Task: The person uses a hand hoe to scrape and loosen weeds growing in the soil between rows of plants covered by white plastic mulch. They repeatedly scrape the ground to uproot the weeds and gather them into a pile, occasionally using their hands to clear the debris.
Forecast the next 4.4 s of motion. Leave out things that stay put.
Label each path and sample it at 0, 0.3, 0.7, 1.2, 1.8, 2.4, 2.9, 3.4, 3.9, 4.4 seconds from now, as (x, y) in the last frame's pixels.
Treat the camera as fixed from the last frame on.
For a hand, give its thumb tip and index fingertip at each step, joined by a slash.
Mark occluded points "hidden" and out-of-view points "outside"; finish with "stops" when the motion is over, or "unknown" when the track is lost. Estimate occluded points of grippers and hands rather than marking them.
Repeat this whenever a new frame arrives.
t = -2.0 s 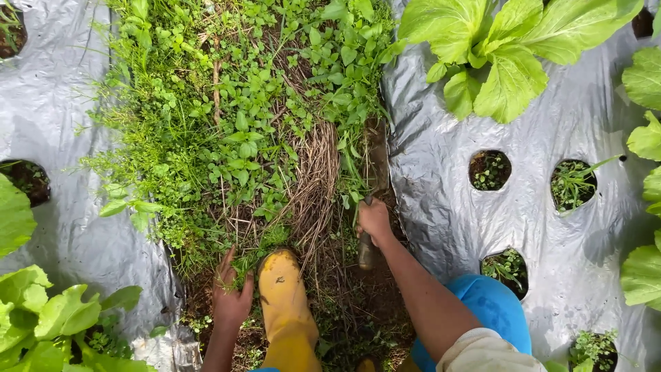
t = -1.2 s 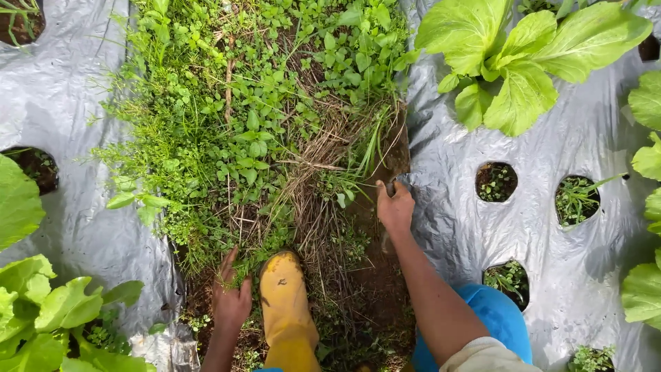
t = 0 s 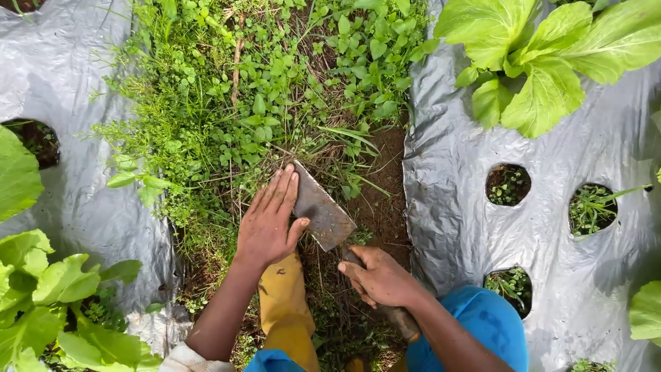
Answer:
hand hoe with a flat metal blade: (328, 219) (332, 205) (332, 208) (336, 214) (421, 78) (413, 100) (396, 114) (395, 112) (390, 114) (399, 106)
left hand: (308, 217)/(294, 175) (328, 240)/(312, 194) (314, 226)/(305, 184) (329, 246)/(331, 206) (282, 237)/(277, 217) (267, 246)/(267, 237) (278, 257)/(268, 240) (279, 260)/(267, 241) (278, 264)/(266, 242) (269, 270)/(261, 249)
right hand: (339, 266)/(345, 277) (347, 256)/(344, 256) (346, 258)/(354, 270) (351, 254)/(356, 266) (411, 105)/(406, 121) (406, 126)/(395, 155) (385, 135)/(374, 161) (384, 139)/(377, 168) (378, 140)/(370, 169) (382, 127)/(377, 146)

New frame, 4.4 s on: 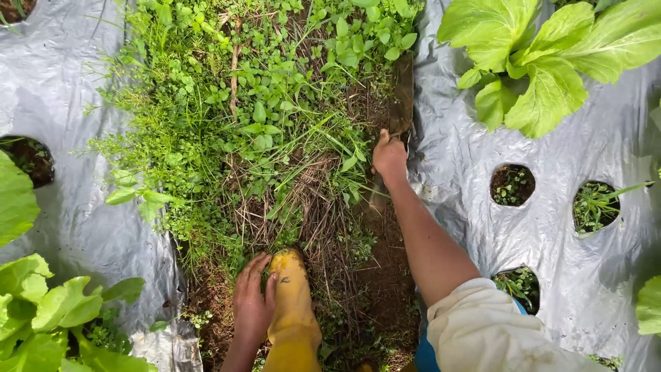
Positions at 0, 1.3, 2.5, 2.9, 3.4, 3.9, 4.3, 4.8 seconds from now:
hand hoe with a flat metal blade: (400, 109) (400, 109) (390, 135) (368, 134) (394, 132) (391, 141) (404, 128) (380, 126)
right hand: (383, 130)/(379, 150) (388, 131)/(384, 153) (380, 163)/(375, 180) (372, 175)/(364, 183) (381, 155)/(377, 177) (383, 167)/(383, 190) (387, 155)/(384, 177) (373, 159)/(374, 168)

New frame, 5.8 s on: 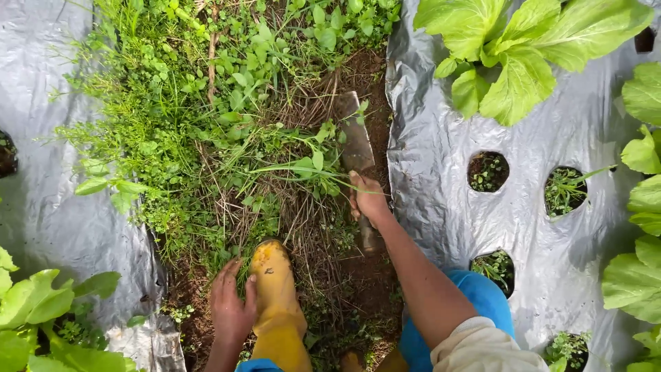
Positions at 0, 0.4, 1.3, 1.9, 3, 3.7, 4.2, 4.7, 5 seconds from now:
hand hoe with a flat metal blade: (356, 145) (387, 134) (354, 158) (401, 157) (388, 165) (326, 188) (333, 203) (249, 210) (151, 190)
left hand: (251, 280)/(238, 262) (251, 283)/(238, 266) (241, 286)/(224, 272) (242, 262)/(225, 247) (283, 248)/(283, 252) (181, 253)/(129, 241) (195, 183)/(191, 162) (171, 273)/(134, 245) (157, 296)/(123, 269)
right hand: (350, 173)/(354, 194) (369, 166)/(384, 167) (345, 186)/(345, 202) (378, 202)/(379, 211) (382, 224)/(379, 227) (338, 248)/(337, 244) (344, 252)/(351, 267) (265, 262)/(263, 277) (184, 232)/(181, 248)

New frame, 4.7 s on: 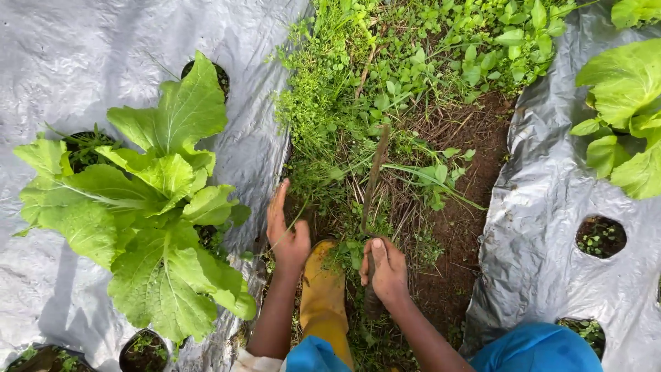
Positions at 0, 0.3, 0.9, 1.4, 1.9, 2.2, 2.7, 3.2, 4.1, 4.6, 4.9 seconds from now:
hand hoe with a flat metal blade: (373, 191) (297, 149) (307, 162) (303, 142) (300, 173) (294, 181) (292, 189) (296, 191) (313, 198) (307, 211) (335, 205)
left hand: (296, 221)/(284, 185) (270, 238)/(258, 204) (265, 236)/(252, 204) (266, 237)/(259, 209) (260, 239)/(251, 212) (256, 241)/(250, 214) (255, 239)/(247, 212) (256, 241)/(249, 214) (256, 240)/(249, 214) (259, 239)/(251, 213) (269, 229)/(258, 207)
right hand: (375, 240)/(363, 254) (309, 192)/(299, 206) (313, 187)/(302, 203) (307, 186)/(293, 200) (305, 198)/(290, 215) (302, 208)/(287, 223) (293, 218)/(296, 227) (304, 219)/(292, 237) (317, 232)/(302, 252) (314, 237)/(304, 260) (337, 239)/(321, 261)

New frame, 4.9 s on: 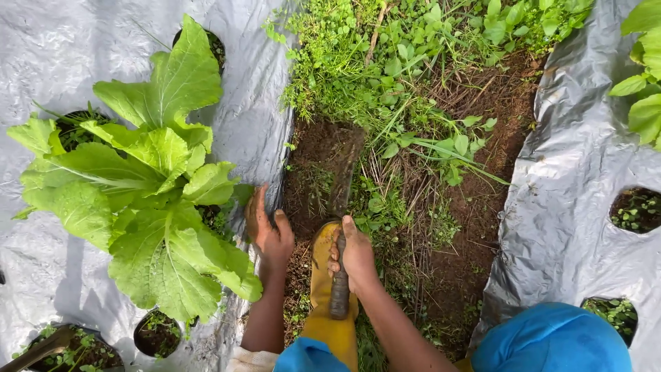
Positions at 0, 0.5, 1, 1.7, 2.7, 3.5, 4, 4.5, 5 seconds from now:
hand hoe with a flat metal blade: (344, 181) (437, 155) (450, 159) (437, 157) (316, 82) (316, 87) (315, 81) (314, 97) (306, 95)
left hand: (275, 208)/(263, 186) (311, 177)/(318, 161) (367, 194)/(375, 185) (360, 199)/(356, 174) (267, 198)/(272, 179) (270, 203)/(272, 186) stops
right hand: (347, 217)/(330, 240) (437, 198)/(417, 217) (449, 202)/(426, 218) (434, 202)/(416, 215) (320, 128)/(311, 143) (324, 123)/(315, 144) (320, 128)/(309, 147) (323, 137)/(310, 156) (318, 133)/(308, 153)

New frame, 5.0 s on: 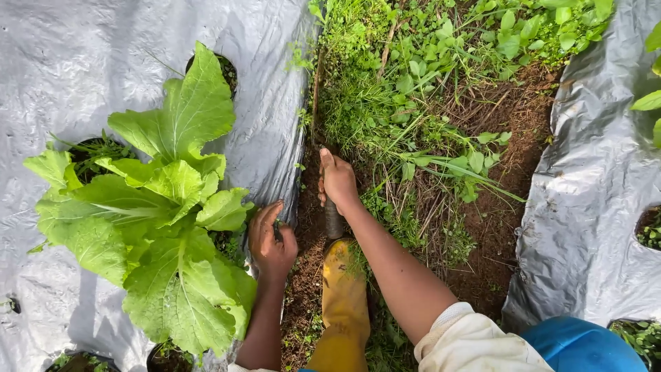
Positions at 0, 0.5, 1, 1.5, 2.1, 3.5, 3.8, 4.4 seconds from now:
hand hoe with a flat metal blade: (315, 114) (312, 113) (317, 116) (369, 129) (322, 123) (366, 153) (337, 140) (366, 152)
right hand: (327, 151)/(317, 171) (325, 151)/(318, 172) (326, 154)/(316, 172) (367, 167)/(354, 187) (332, 161)/(326, 179) (366, 194)/(353, 213) (342, 185)/(337, 204) (369, 188)/(356, 206)

